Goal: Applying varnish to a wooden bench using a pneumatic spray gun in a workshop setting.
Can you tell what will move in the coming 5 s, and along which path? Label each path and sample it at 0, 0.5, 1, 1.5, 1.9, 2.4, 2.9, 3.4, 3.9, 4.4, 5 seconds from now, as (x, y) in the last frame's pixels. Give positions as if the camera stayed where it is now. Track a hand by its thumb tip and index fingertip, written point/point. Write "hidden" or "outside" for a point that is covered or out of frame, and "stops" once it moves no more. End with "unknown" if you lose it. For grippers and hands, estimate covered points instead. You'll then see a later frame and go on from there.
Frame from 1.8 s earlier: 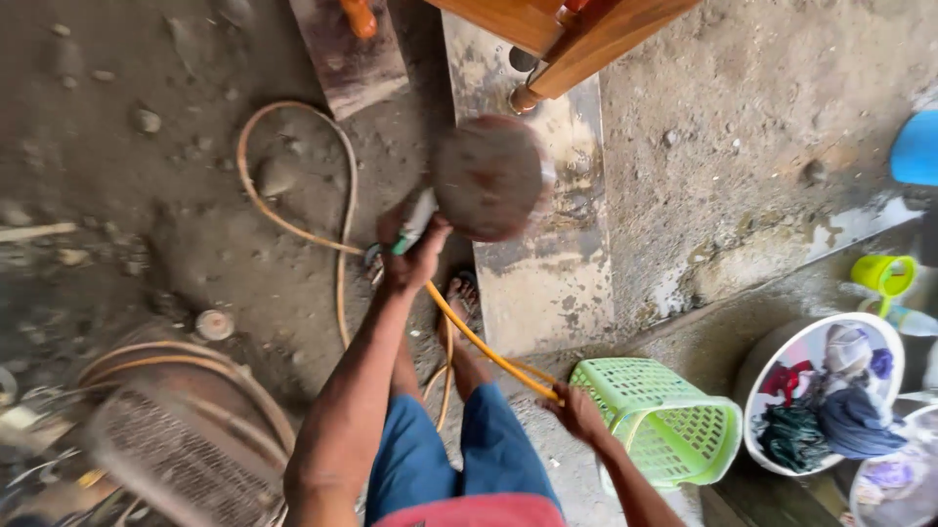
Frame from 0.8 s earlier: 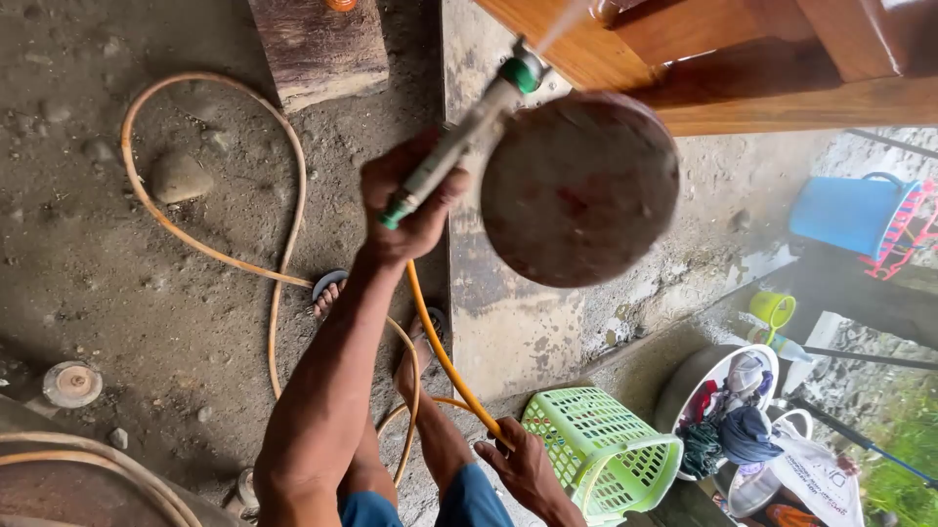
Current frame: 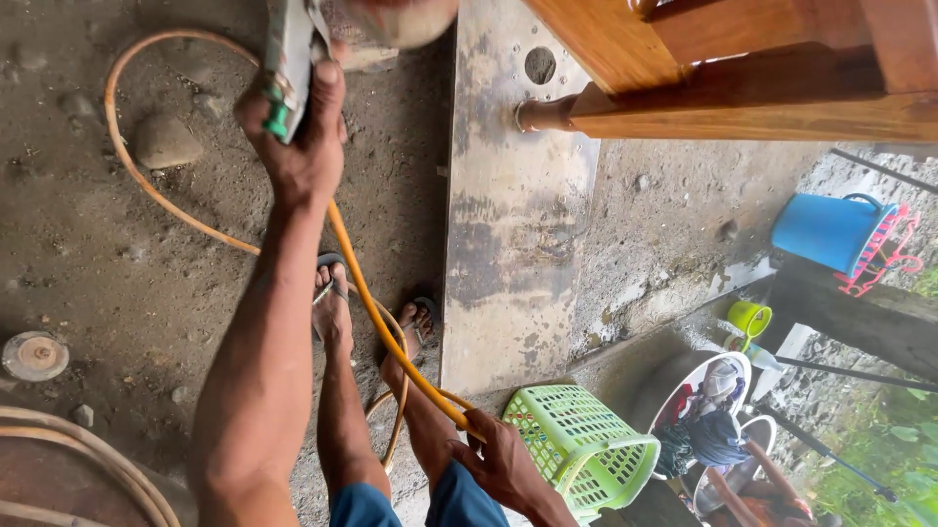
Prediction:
spray gun with metal cup: (300, 44) (401, 102) (568, 196) (490, 139) (338, 87) (419, 112) (586, 232) (722, 195) (605, 214) (583, 360) (578, 480)
orange air hose: (396, 351) (416, 379) (441, 424) (419, 380) (391, 351) (397, 363) (419, 456) (468, 486) (466, 496) outside outside
left hand: (323, 71)/(333, 59) (417, 131)/(406, 132) (540, 221)/(538, 196) (467, 172)/(462, 142) (353, 122)/(320, 108) (411, 141)/(406, 140) (554, 248)/(555, 212) (685, 244)/(667, 192) (610, 266)/(574, 303) (563, 400)/(543, 369) outside/(523, 457)
right hand: (449, 442)/(472, 446) (462, 472)/(475, 465) (481, 513)/(491, 505) (460, 464)/(464, 451) (430, 442)/(436, 415) (427, 457)/(438, 432) outside outside outside (569, 391)/(553, 377) (556, 369)/(521, 350)

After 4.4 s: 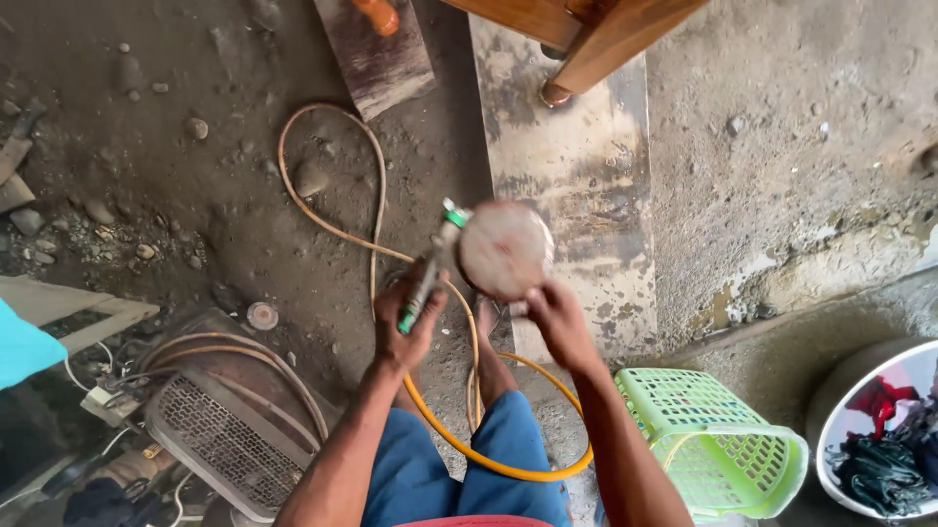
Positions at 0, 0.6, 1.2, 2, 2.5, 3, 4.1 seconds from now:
spray gun with metal cup: (472, 261) (427, 331) (332, 328) (353, 292) (374, 336) outside (709, 122)
orange air hose: (491, 465) (354, 459) (233, 428) (226, 387) (353, 428) outside (535, 325)
left hand: (443, 286)/(441, 268) (369, 347)/(363, 299) (272, 328)/(286, 280) (283, 287)/(294, 238) (344, 328)/(369, 297) (536, 523)/(559, 472) (628, 169)/(600, 154)
right hand: (516, 306)/(509, 297) (418, 256)/(420, 254) (369, 255)/(346, 244) (415, 216)/(364, 208) (422, 285)/(385, 254) (630, 464)/(588, 428) (560, 488)/(568, 481)

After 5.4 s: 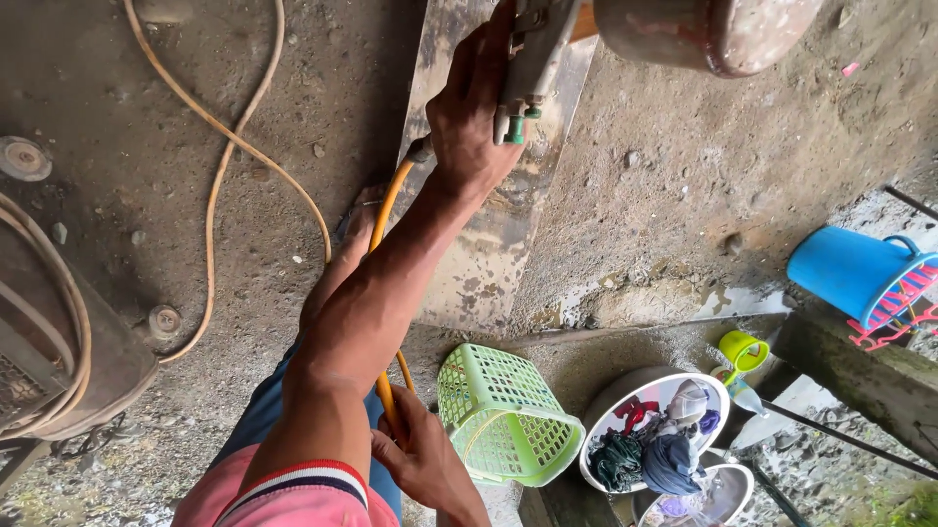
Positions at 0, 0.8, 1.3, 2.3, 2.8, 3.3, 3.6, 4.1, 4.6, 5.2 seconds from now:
spray gun with metal cup: (616, 26) (546, 28) outside (233, 85) outside outside outside outside outside outside
orange air hose: (378, 237) (357, 240) (330, 187) (171, 466) outside outside outside outside outside outside
left hand: (514, 59)/(497, 18) (468, 77)/(459, 37) outside (187, 170)/(188, 197) outside outside outside outside outside outside
right hand: (361, 429)/(383, 423) (335, 447)/(361, 440) (330, 388)/(351, 380) outside/(240, 515) outside outside outside outside outside outside

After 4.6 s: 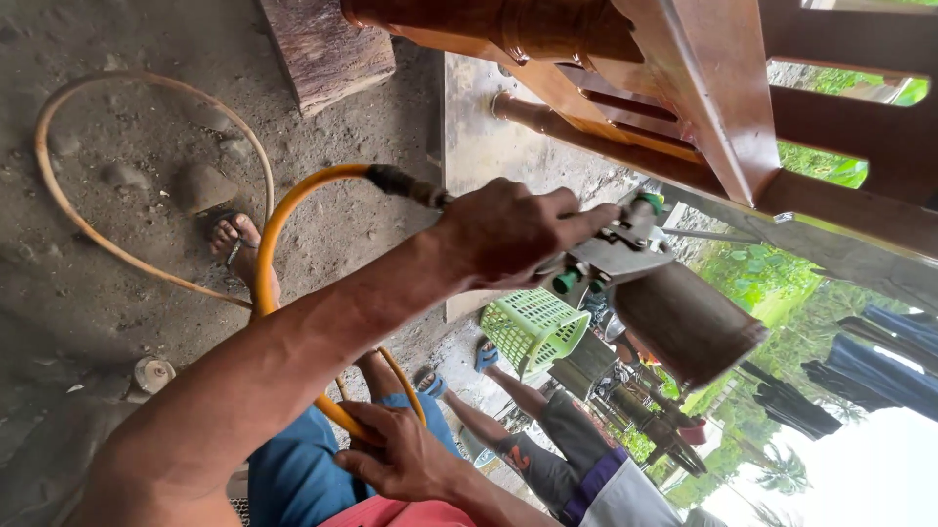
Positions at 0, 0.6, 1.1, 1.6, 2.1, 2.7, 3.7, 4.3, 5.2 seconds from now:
spray gun with metal cup: (633, 281) (561, 232) (664, 274) (549, 251) (606, 396) (699, 467) (632, 473) (607, 442) (637, 410)
orange air hose: (265, 278) (235, 340) (379, 283) (368, 458) (537, 522) outside outside (600, 474) (627, 479)
left hand: (561, 249)/(615, 203) (497, 240)/(538, 182) (584, 263)/(636, 222) (491, 263)/(517, 218) (538, 405)/(591, 367) (693, 468)/(707, 446) (620, 465)/(641, 440) (598, 441)/(607, 410) (634, 417)/(640, 390)
right hand: (335, 457)/(330, 420) (378, 510)/(351, 467) (435, 455)/(422, 411) (427, 509)/(418, 490) (609, 343)/(585, 303) (695, 438)/(676, 404) (642, 418)/(611, 406) (624, 390)/(606, 389) (651, 369)/(626, 362)

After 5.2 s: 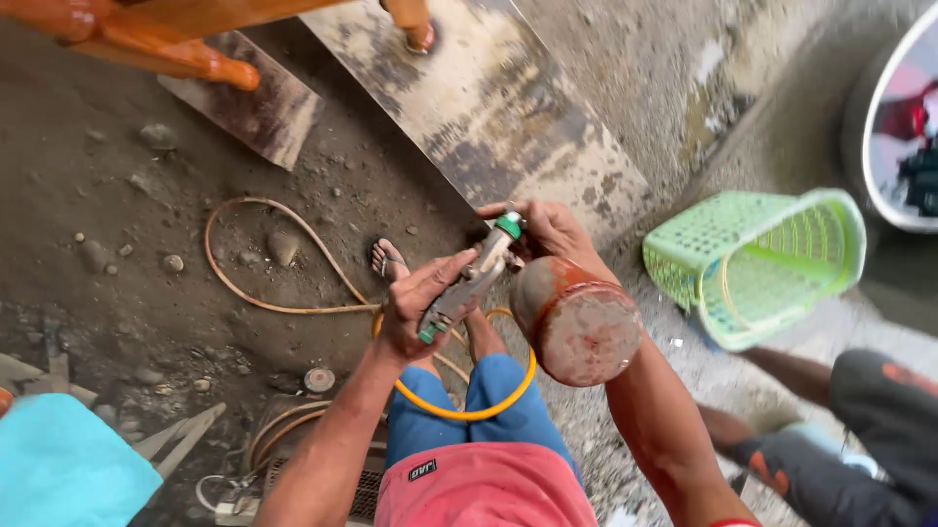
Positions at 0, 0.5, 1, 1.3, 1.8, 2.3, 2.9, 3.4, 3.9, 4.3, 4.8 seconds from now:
spray gun with metal cup: (528, 293) (438, 185) (352, 86) (382, 54) (119, 161) outside outside outside outside outside outside
orange air hose: (462, 416) (450, 419) (462, 383) (458, 361) (356, 380) (286, 387) (288, 417) (425, 400) (367, 415) (308, 427) (189, 432)
left hand: (475, 302)/(477, 251) (397, 243)/(395, 208) (338, 164)/(348, 142) (354, 136)/(339, 88) (135, 203)/(173, 201) outside outside outside/(206, 34) outside/(20, 51) outside outside
right hand: (518, 206)/(481, 216) (456, 356)/(434, 330) (516, 435)/(541, 428) (499, 404)/(524, 401) (411, 424)/(444, 421) (339, 433)/(374, 421) (394, 445)/(411, 435) (546, 428)/(550, 425) (507, 435)/(508, 421) (436, 449)/(429, 433) (284, 488)/(303, 444)

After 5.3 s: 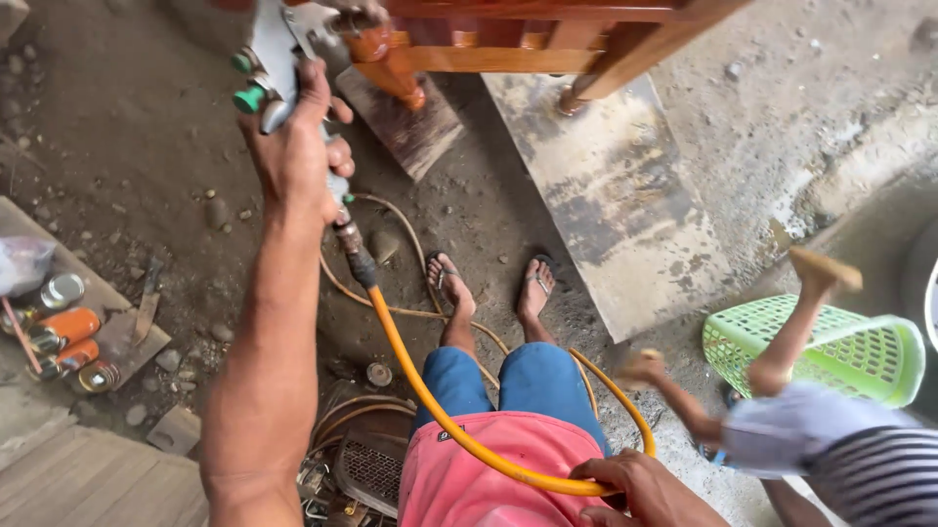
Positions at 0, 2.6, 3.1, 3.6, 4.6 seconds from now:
spray gun with metal cup: (281, 44) hidden hidden outside (92, 136)
orange air hose: (447, 425) (362, 309) (355, 305) (179, 268) (168, 300)
right hand: (574, 514)/(568, 489) (387, 309)/(398, 321) (374, 309)/(380, 319) (272, 303)/(271, 323) (169, 348)/(183, 353)

